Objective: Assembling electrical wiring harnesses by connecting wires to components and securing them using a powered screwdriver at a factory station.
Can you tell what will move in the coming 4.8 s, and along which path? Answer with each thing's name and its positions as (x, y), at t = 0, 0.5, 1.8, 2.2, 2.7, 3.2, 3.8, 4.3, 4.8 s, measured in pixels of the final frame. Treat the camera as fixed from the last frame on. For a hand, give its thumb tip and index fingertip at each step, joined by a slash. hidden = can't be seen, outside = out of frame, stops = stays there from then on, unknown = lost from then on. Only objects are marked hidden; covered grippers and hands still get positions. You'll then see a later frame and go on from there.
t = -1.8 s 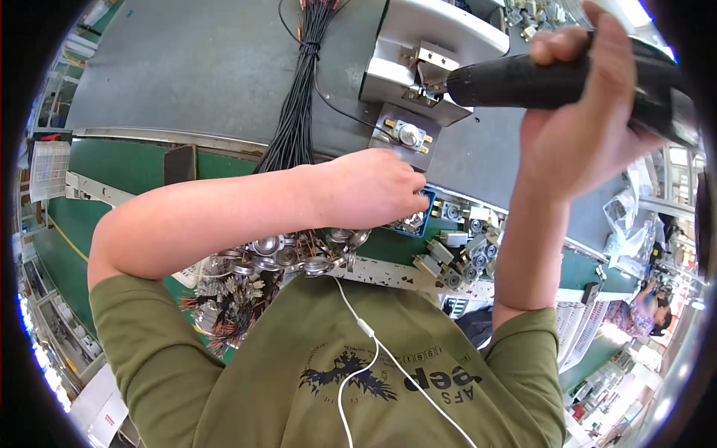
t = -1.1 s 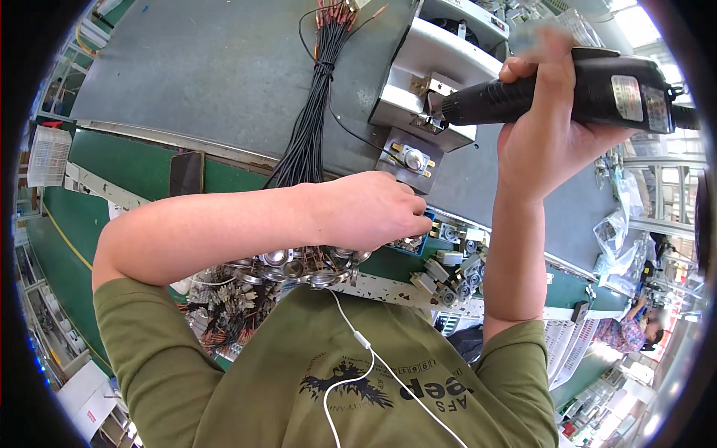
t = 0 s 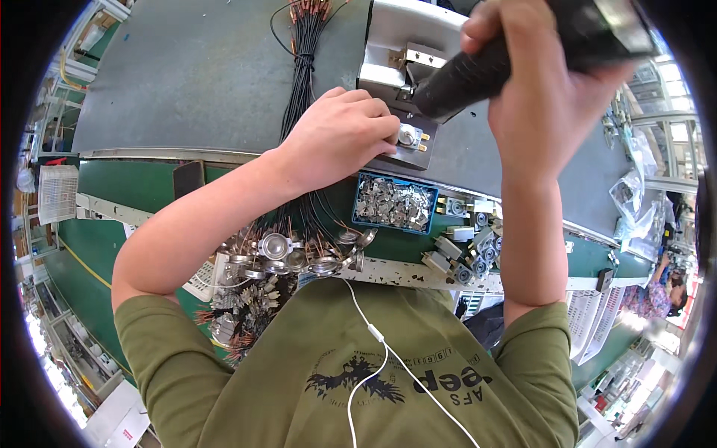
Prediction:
black electric screwdriver: (527, 50) (517, 62) (465, 43) (558, 74) (515, 42) stops
thermostat switch with metal disc and black wire: (408, 137) (408, 137) (408, 137) (406, 154) (309, 103) (216, 69) stops
gray switch body with brass terminals: (456, 207) (456, 207) (456, 207) (456, 207) (453, 207) (499, 162) (438, 142) (402, 133) (406, 133)
round metal disc on black wire: (366, 237) (366, 237) (366, 237) (366, 237) (366, 237) (366, 237) (407, 218) (420, 216) (417, 212)
left hand: (388, 147)/(382, 137) (383, 146)/(380, 138) (387, 146)/(383, 124) (384, 164)/(402, 146) (216, 10)/outside (292, 190)/(293, 182) (325, 185)/(328, 173) (347, 198)/(357, 186) (346, 192)/(355, 189)
right hand: outside outside (418, 56)/(485, 1) (605, 87)/(612, 30) (476, 219)/(477, 198) (503, 177)/(506, 133) (440, 159)/(449, 120) (412, 150)/(413, 134) (411, 195)/(413, 164)

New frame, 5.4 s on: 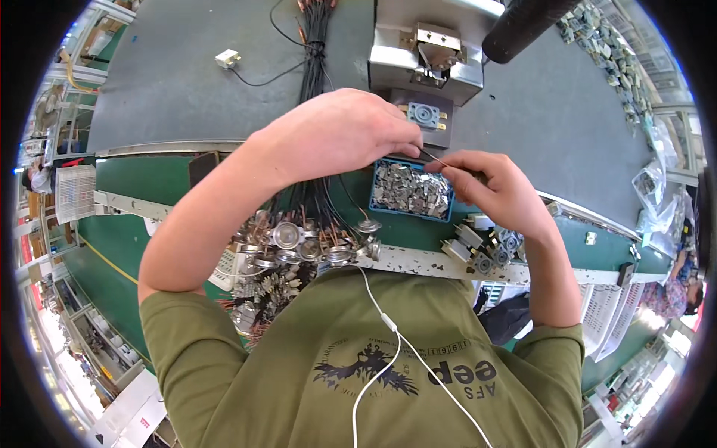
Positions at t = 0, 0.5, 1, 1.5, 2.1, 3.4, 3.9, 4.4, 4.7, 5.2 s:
black electric screwdriver: (527, 22) (527, 22) (527, 22) (527, 22) (527, 22) (560, 26) (557, 27) (550, 14) outside (524, 5)
round metal disc on black wire: (454, 172) (467, 148) (476, 121) (469, 125) (429, 151) (422, 116) stops
left hand: (407, 152)/(403, 143) (402, 140)/(401, 131) (406, 125)/(394, 116) (388, 124)/(393, 121) (400, 153)/(388, 137) (408, 128)/(411, 108) (411, 127)/(411, 106) (410, 131)/(413, 109) stops
right hand: (446, 172)/(436, 166) (456, 153)/(447, 126) (474, 129)/(471, 94) (474, 118)/(457, 102) (433, 157)/(425, 132) outside unknown

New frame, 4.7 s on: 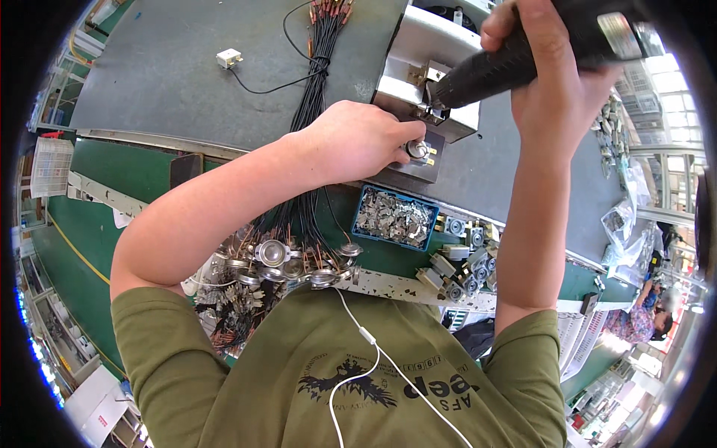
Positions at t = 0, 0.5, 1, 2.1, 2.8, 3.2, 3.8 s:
black electric screwdriver: (538, 50) (542, 72) (552, 125) (507, 126) (540, 133) (558, 107) (557, 79)
left hand: (400, 160)/(405, 139) (401, 157)/(408, 138) (404, 155)/(410, 136) (404, 158)/(409, 136) (399, 206)/(404, 203) (392, 223)/(395, 214) (391, 225)/(399, 219)
right hand: outside (527, 3)/(558, 4) (560, 60)/(553, 58) (503, 64)/(500, 52) (612, 115)/(602, 97) (616, 56)/(607, 44) (557, 19)/(567, 24)

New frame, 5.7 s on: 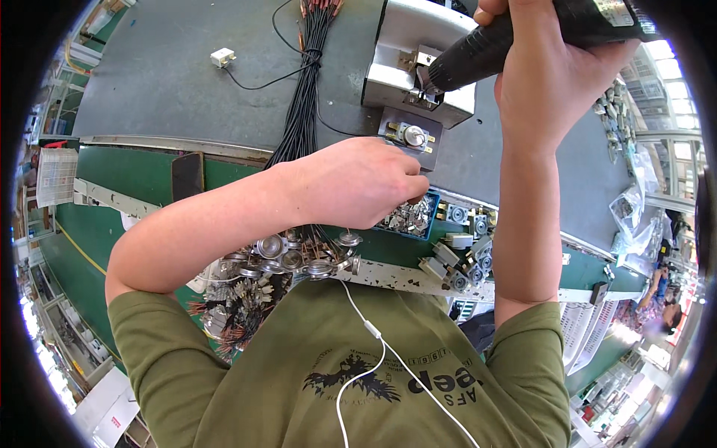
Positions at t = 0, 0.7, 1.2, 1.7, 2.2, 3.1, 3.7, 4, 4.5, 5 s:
black electric screwdriver: (532, 31) (549, 90) (538, 89) (522, 84) (484, 62) (491, 45) stops
gray switch body with brass terminals: (413, 137) (413, 137) (413, 137) (413, 137) (413, 137) (401, 150) (252, 36) stops
round metal disc on black wire: (413, 136) (413, 136) (413, 136) (413, 136) (413, 136) (403, 152) hidden hidden hidden hidden
gray switch body with brass terminals: (457, 214) (457, 214) (457, 214) (457, 214) (457, 214) (457, 214) (484, 202) (454, 161) (409, 134) (416, 141)
round metal disc on black wire: (348, 239) (348, 239) (348, 239) (348, 239) (348, 239) (348, 239) (348, 239) (386, 221) (423, 198) (457, 176)
left hand: (395, 200)/(401, 192) (393, 143)/(388, 137) (390, 146)/(386, 138) (384, 145)/(388, 139) (395, 141)/(391, 117) (379, 158)/(401, 137) (292, 140)/(297, 125) (334, 179)/(337, 167) (363, 184)/(370, 173) (397, 159)/(400, 150)
right hand: outside (528, 7)/(532, 1) (479, 20)/(520, 7) (443, 37)/(488, 16) (416, 12)/outside (527, 158)/(544, 141) (482, 215)/(483, 186) (453, 176)/(454, 146) (425, 154)/(417, 136) (438, 180)/(448, 163)

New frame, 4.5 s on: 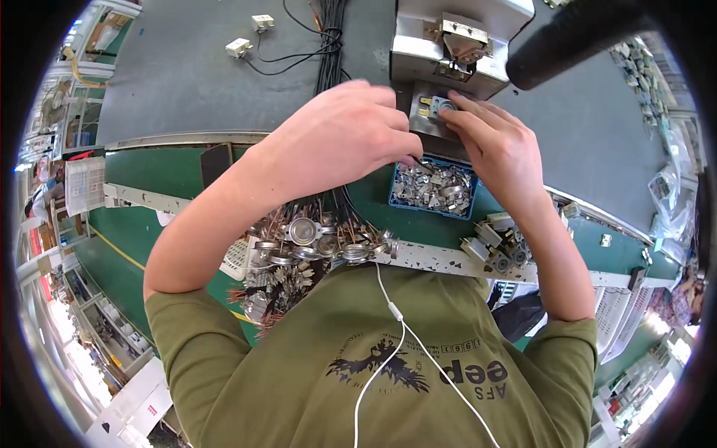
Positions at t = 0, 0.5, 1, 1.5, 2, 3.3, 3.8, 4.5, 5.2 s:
black electric screwdriver: (577, 34) (577, 34) (577, 34) (577, 34) (577, 34) (576, 9) outside (565, 3) outside
round metal disc on black wire: (461, 176) (495, 152) (479, 118) (457, 132) (453, 108) stops
left hand: (398, 164)/(403, 152) (432, 136)/(434, 127) (412, 123)/(423, 116) (427, 136)/(417, 119) (432, 121)/(452, 98) (430, 124)/(446, 106) (429, 126)/(446, 109) (432, 125)/(448, 107) (427, 115)/(448, 103)
right hand: (460, 129)/(450, 110) (476, 156)/(485, 138) (492, 114)/(468, 101) (461, 144)/(456, 110) (577, 98)/(571, 59) unknown

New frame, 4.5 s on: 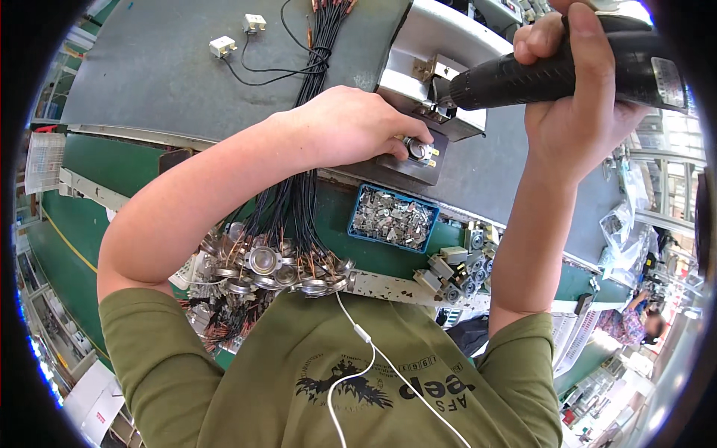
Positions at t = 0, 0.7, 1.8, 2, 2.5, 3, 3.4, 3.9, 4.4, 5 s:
black electric screwdriver: (566, 73) (527, 48) (555, 119) (537, 120) (532, 122) (556, 152) (577, 110) (582, 95) (576, 86) (567, 125)
left hand: (401, 157)/(418, 140) (397, 147)/(419, 137) (398, 155)/(416, 141) (396, 150)/(416, 137) (389, 150)/(414, 139) (376, 209)/(377, 205) (383, 219)/(389, 212) (392, 225)/(399, 216) (390, 220)/(391, 211) (397, 157)/(394, 146)

